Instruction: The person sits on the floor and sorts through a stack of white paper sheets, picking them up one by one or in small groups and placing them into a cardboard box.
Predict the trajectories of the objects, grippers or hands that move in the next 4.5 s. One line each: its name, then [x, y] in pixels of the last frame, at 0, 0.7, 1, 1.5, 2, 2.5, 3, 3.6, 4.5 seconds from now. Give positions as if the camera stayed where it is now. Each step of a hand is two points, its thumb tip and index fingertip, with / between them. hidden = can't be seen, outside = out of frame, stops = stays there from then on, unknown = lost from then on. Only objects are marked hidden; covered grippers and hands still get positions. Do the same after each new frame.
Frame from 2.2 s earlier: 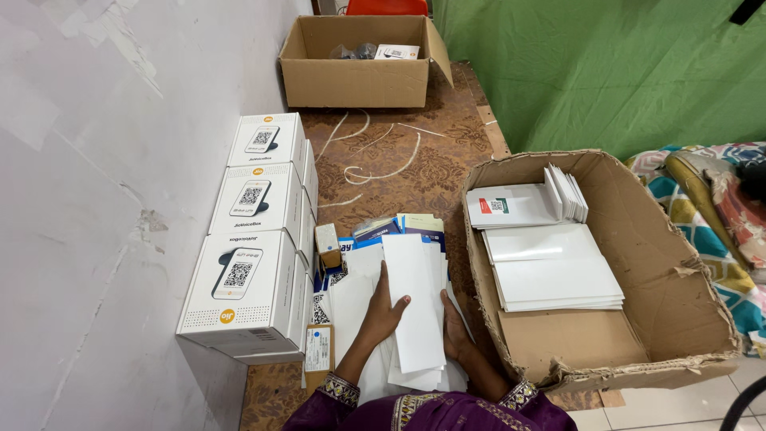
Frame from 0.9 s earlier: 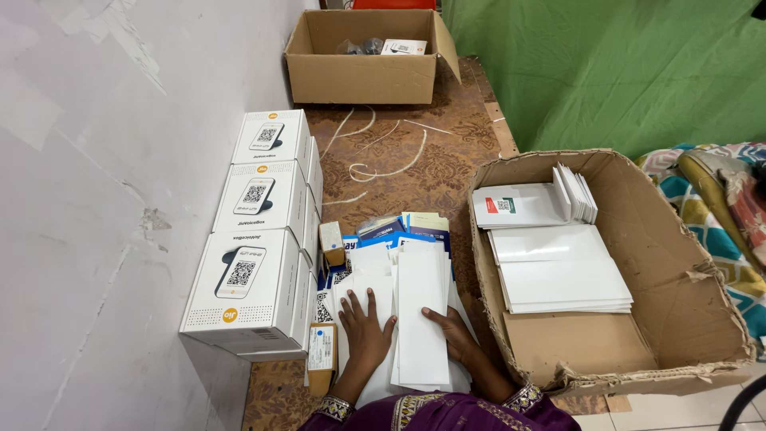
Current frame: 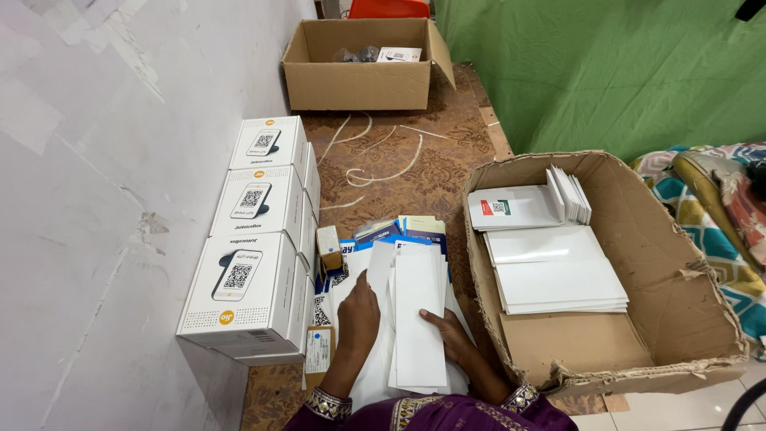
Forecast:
stack of white paper sheets: [419, 317] [417, 322] [415, 316] [424, 289] [428, 286] [445, 277] [564, 265] [554, 243] [544, 242]
left hand: [370, 288]/[364, 271] [413, 324]/[386, 296] [404, 307]/[392, 284] [409, 307]/[406, 288] [415, 321]/[404, 303] [420, 314]/[409, 285] [515, 334]/[501, 251] [514, 272]/[506, 250] [502, 272]/[493, 251]
right hand: [421, 312]/[420, 309] [418, 320]/[417, 311] [416, 316]/[419, 303] [412, 312]/[414, 304] [415, 310]/[419, 304] [442, 305]/[461, 274] [582, 264]/[632, 243] [587, 257]/[591, 257] [581, 269]/[599, 252]

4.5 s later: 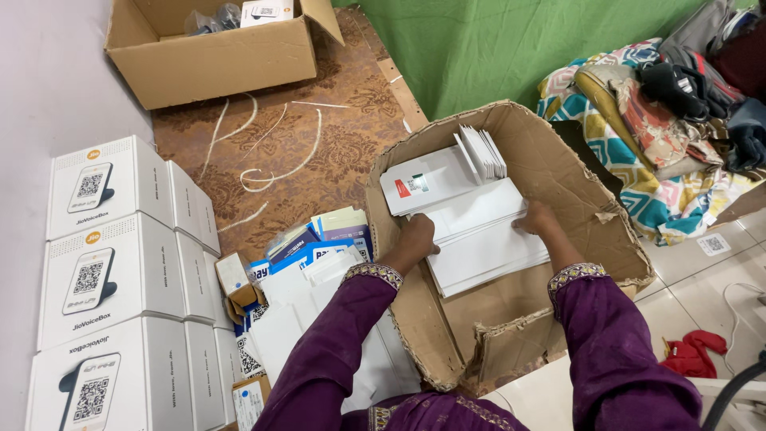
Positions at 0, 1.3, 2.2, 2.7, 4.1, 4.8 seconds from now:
stack of white paper sheets: [472, 210] [469, 228] stops
thin stack of white paper sheets: hidden [353, 334] [353, 334] [353, 334] [354, 335] [358, 315]
left hand: [437, 251]/[423, 230] [315, 334]/[314, 319] [321, 346]/[296, 326] [325, 338]/[298, 315] [347, 336]/[348, 317] [324, 345]/[285, 327]
right hand: [512, 225]/[526, 202] [364, 339]/[359, 318] [351, 341]/[352, 318] [352, 322]/[348, 313] [354, 335]/[353, 315] [358, 323]/[362, 308]

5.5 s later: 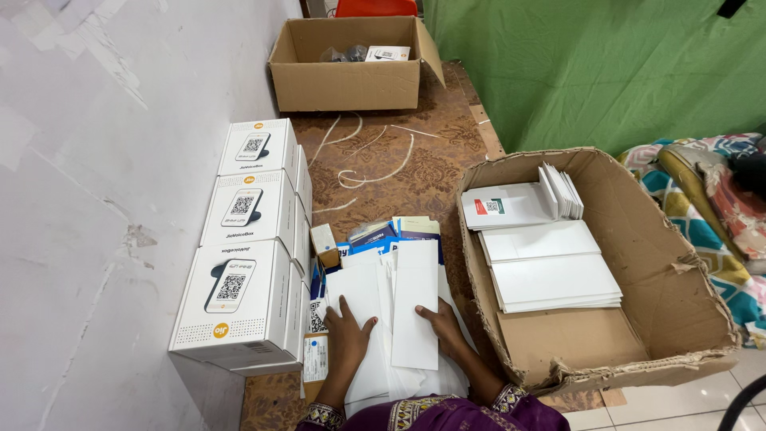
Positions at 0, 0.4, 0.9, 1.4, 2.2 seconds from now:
white paper sheet: [356, 318] [357, 323] [367, 320] [391, 314] hidden
left hand: [376, 319]/[339, 298] [376, 321]/[332, 293] [359, 310]/[344, 285] [379, 296]/[360, 267] [373, 318]/[336, 300]
right hand: [417, 309]/[421, 300] [417, 309]/[422, 300] [417, 310]/[421, 301] [434, 290]/[429, 297] [411, 311]/[419, 300]

